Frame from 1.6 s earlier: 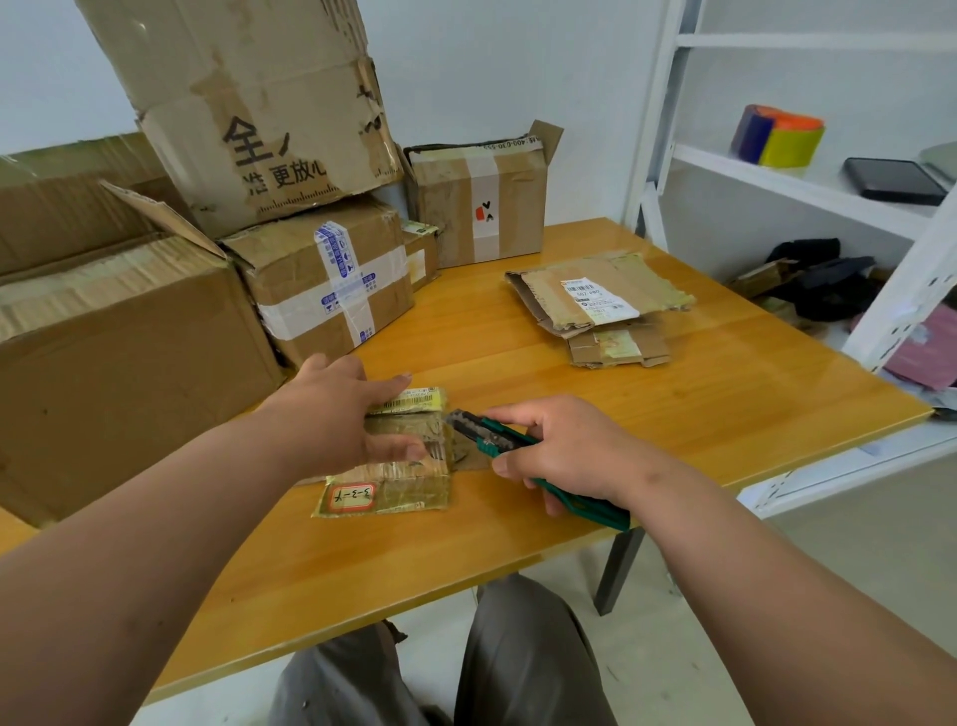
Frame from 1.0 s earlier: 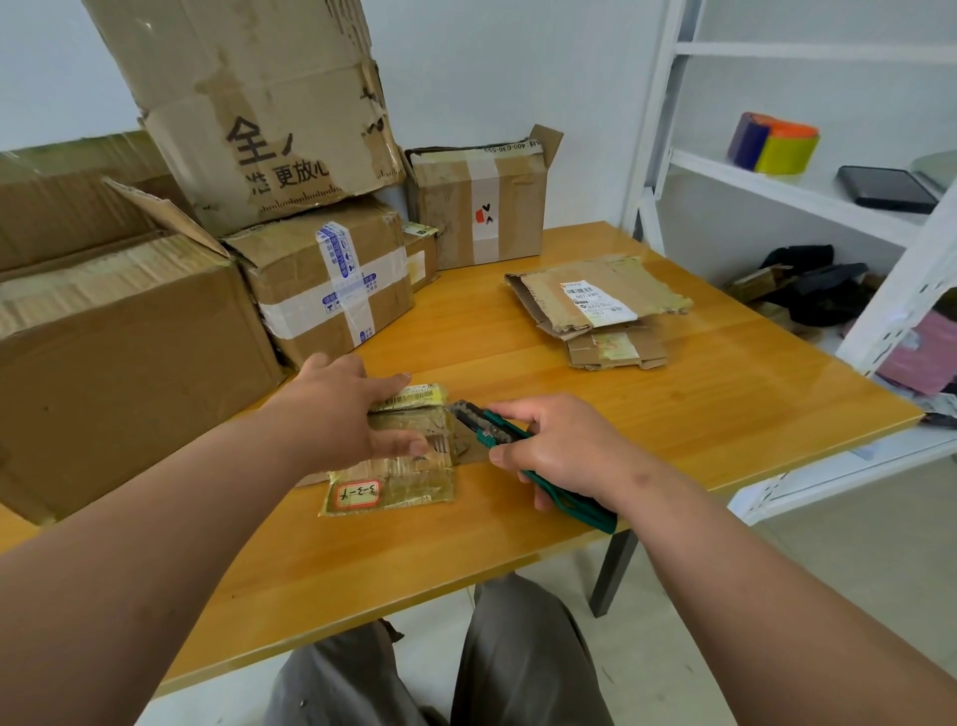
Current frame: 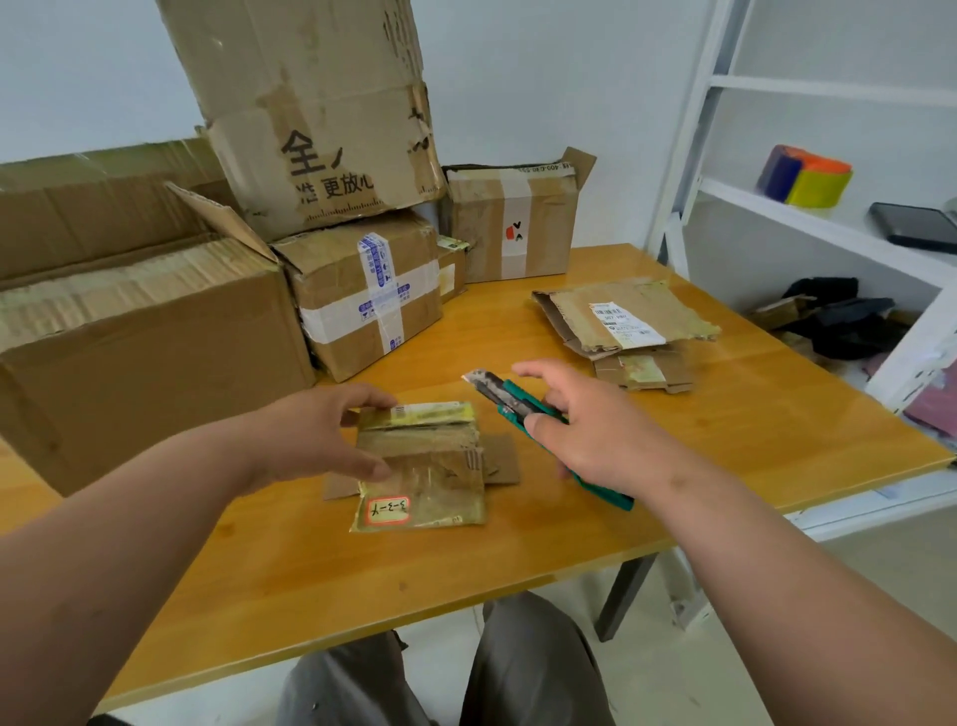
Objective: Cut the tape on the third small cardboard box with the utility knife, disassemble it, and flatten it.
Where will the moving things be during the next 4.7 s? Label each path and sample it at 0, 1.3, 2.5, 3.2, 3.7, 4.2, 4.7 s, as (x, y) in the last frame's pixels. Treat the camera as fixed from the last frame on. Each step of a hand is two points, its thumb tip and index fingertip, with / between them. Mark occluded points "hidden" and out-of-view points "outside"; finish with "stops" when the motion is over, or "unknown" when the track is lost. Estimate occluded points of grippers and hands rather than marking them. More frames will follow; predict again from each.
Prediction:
green utility knife: (544, 434) (330, 429) (560, 423) (553, 461) stops
left hand: (393, 481)/(407, 410) (398, 472)/(386, 394) (399, 478)/(398, 387) (407, 432)/(412, 401) (384, 399)/(395, 401) (349, 395)/(381, 403) (403, 422)/(385, 398)
right hand: (525, 407)/(502, 361) (427, 391)/(406, 395) (593, 403)/(557, 385) (496, 392)/(490, 373) (449, 434)/(469, 375) (451, 433)/(425, 419) (459, 461)/(460, 459)

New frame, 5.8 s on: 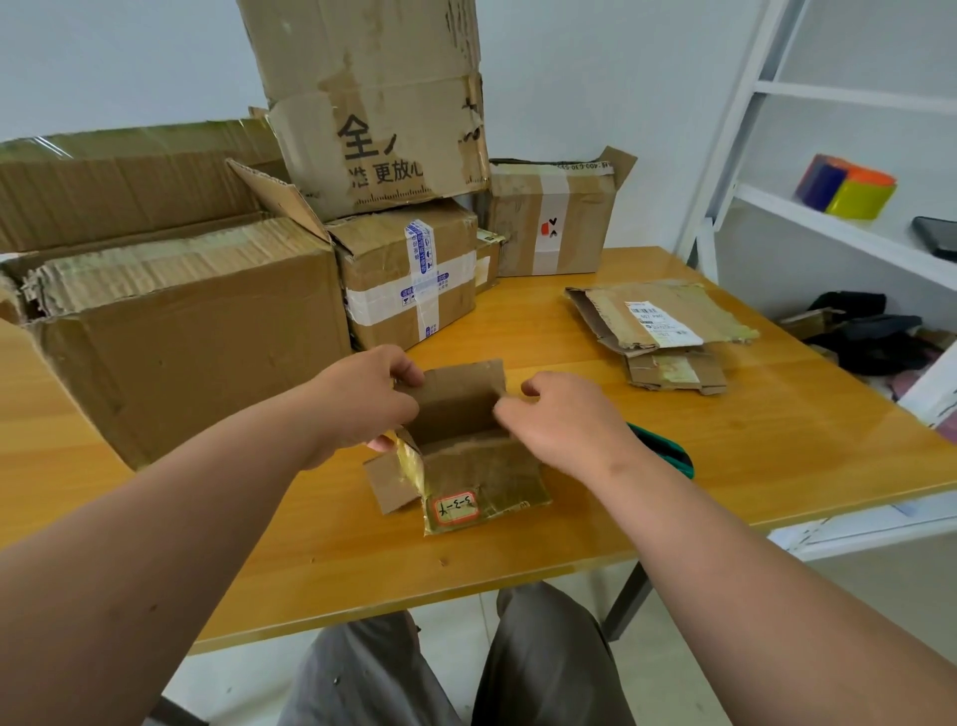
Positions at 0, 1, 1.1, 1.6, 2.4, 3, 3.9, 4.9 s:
small cardboard box with yellow label: (465, 449) (450, 410) (438, 428) (434, 460) (444, 462) (454, 463) (474, 458) (648, 282)
left hand: (411, 409)/(429, 381) (384, 381)/(403, 372) (373, 418)/(393, 409) (423, 461)/(415, 420) (451, 482)/(449, 416) (444, 472)/(458, 421) (459, 491)/(447, 419) (642, 291)/(620, 249)
right hand: (504, 401)/(517, 415) (510, 398)/(496, 370) (494, 429)/(481, 414) (481, 469)/(466, 443) (458, 475)/(450, 423) (465, 461)/(465, 430) (506, 444)/(501, 402) (669, 278)/(688, 260)

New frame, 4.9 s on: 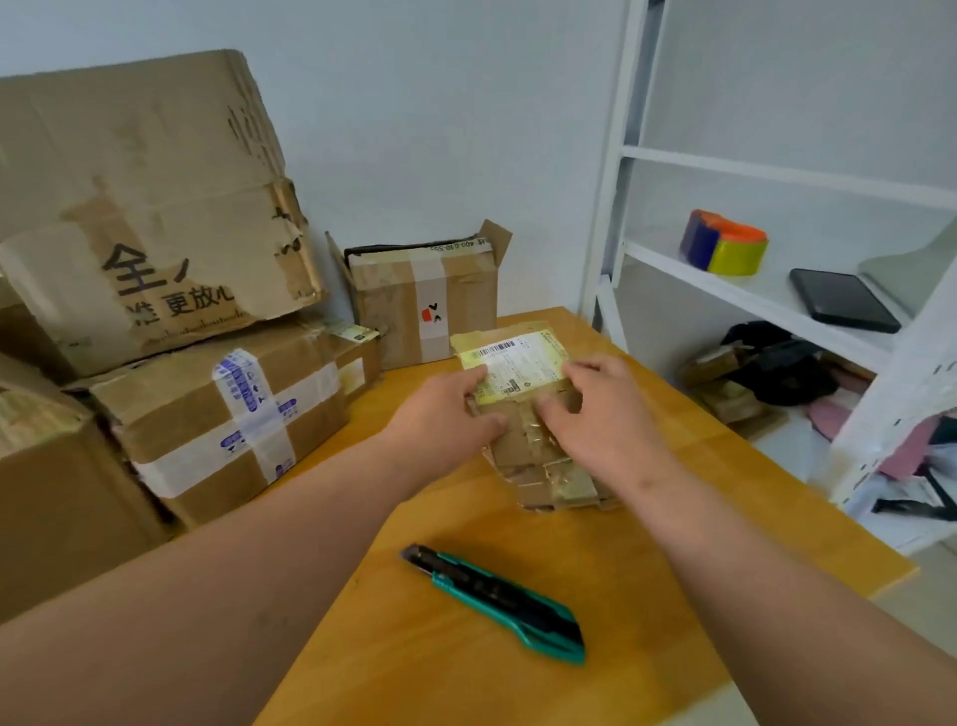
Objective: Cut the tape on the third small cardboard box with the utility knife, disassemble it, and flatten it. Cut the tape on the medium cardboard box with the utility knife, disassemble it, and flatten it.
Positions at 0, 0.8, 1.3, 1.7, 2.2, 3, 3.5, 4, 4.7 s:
small cardboard box with yellow label: (519, 392) (542, 419) (546, 434) (537, 412) (532, 406) (551, 396) stops
medium plain cardboard box with torn corrugated flaps: (63, 486) (63, 486) (63, 486) (63, 486) (63, 486) (63, 486) (108, 486) (85, 494) (26, 534)
left hand: (509, 410)/(485, 354) (523, 439)/(516, 387) (528, 463)/(526, 427) (538, 451)/(516, 414) (513, 447)/(518, 406) (253, 450)/(235, 485) outside outside outside
right hand: (539, 389)/(564, 358) (560, 425)/(579, 401) (556, 512)/(552, 431) (560, 458)/(549, 404) (554, 436)/(543, 432) (363, 503)/(352, 488) (37, 500)/(35, 422) (20, 487)/outside outside

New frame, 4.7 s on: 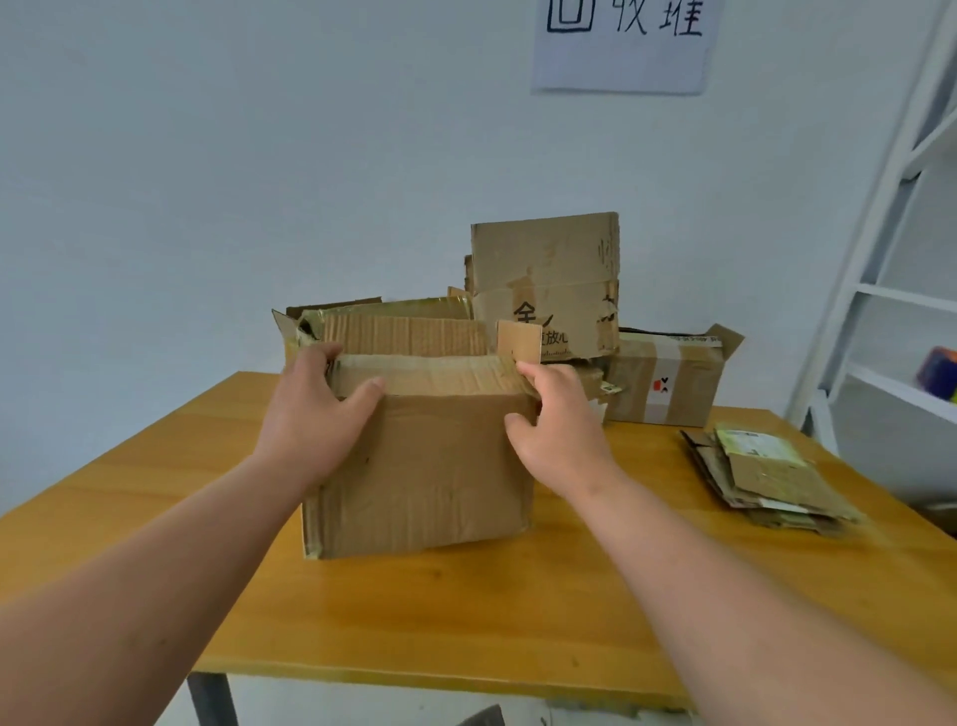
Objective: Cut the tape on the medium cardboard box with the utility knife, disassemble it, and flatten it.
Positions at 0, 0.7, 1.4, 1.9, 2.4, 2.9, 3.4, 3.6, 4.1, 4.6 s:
green utility knife: (730, 587) (730, 587) (730, 587) (730, 587) (730, 587) (718, 576) (716, 583) (717, 575) (687, 532) (661, 531)
medium plain cardboard box with torn corrugated flaps: (422, 449) (547, 494) (581, 527) (571, 535) (584, 542) (588, 550) (571, 540) (545, 519) (526, 500) (524, 499)
left hand: (379, 373)/(337, 341) (477, 442)/(489, 350) (522, 422)/(497, 418) (500, 417)/(489, 449) (534, 450)/(550, 447) (640, 483)/(647, 478) (661, 525)/(664, 481) (625, 496)/(629, 459) (604, 473)/(613, 451) (603, 472)/(615, 453)
right hand: (508, 408)/(518, 355) (646, 444)/(679, 387) (673, 473)/(672, 447) (665, 472)/(660, 451) (725, 484)/(709, 485) (726, 595)/(725, 563) (728, 602)/(738, 579) (730, 593)/(737, 575) (681, 531)/(673, 530) (669, 536)/(651, 543)

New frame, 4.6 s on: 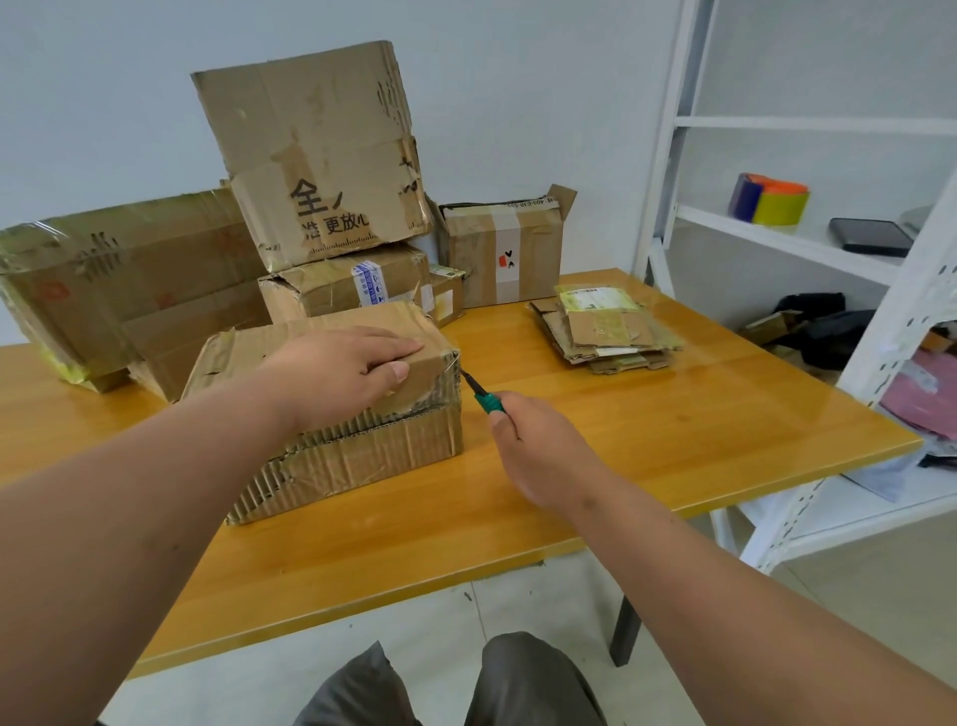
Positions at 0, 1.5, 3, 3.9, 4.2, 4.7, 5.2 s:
green utility knife: (492, 404) (487, 399) (473, 442) (484, 463) (496, 446) (482, 444) (480, 456)
right hand: (493, 407)/(483, 418) (500, 410)/(494, 402) (499, 453)/(489, 435) (511, 470)/(495, 460) (517, 452)/(502, 438) (503, 452)/(490, 445) (506, 462)/(493, 462)

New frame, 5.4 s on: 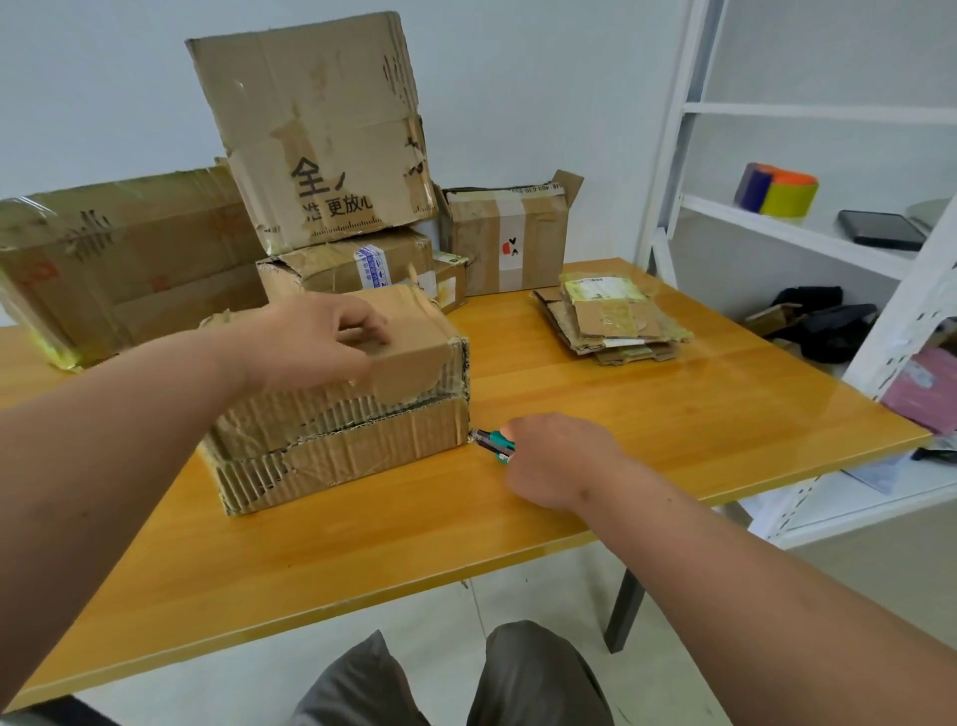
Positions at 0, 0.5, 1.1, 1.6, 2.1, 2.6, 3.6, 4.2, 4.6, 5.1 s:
green utility knife: (501, 446) (512, 419) (310, 467) (294, 471) (284, 470) (347, 444) (495, 425) (473, 414) (545, 388) (556, 389)
medium plain cardboard box with torn corrugated flaps: (338, 398) (338, 399) (334, 390) (330, 391) (330, 391) (333, 394) (354, 394) (393, 393) (448, 371) (467, 362)
left hand: (375, 362)/(402, 340) (342, 370)/(336, 357) (263, 379)/(300, 357) (259, 380)/(299, 355) (257, 382)/(299, 358) (255, 379)/(299, 357) (297, 372)/(320, 353) (329, 411)/(367, 362) (485, 351)/(475, 326) (490, 343)/(503, 327)
right hand: (521, 455)/(505, 447) (515, 421)/(506, 426) (314, 466)/(295, 429) (309, 484)/(288, 441) (293, 480)/(274, 430) (356, 446)/(341, 398) (498, 435)/(486, 391) (470, 424)/(462, 432) (540, 402)/(517, 391) (562, 399)/(543, 380)

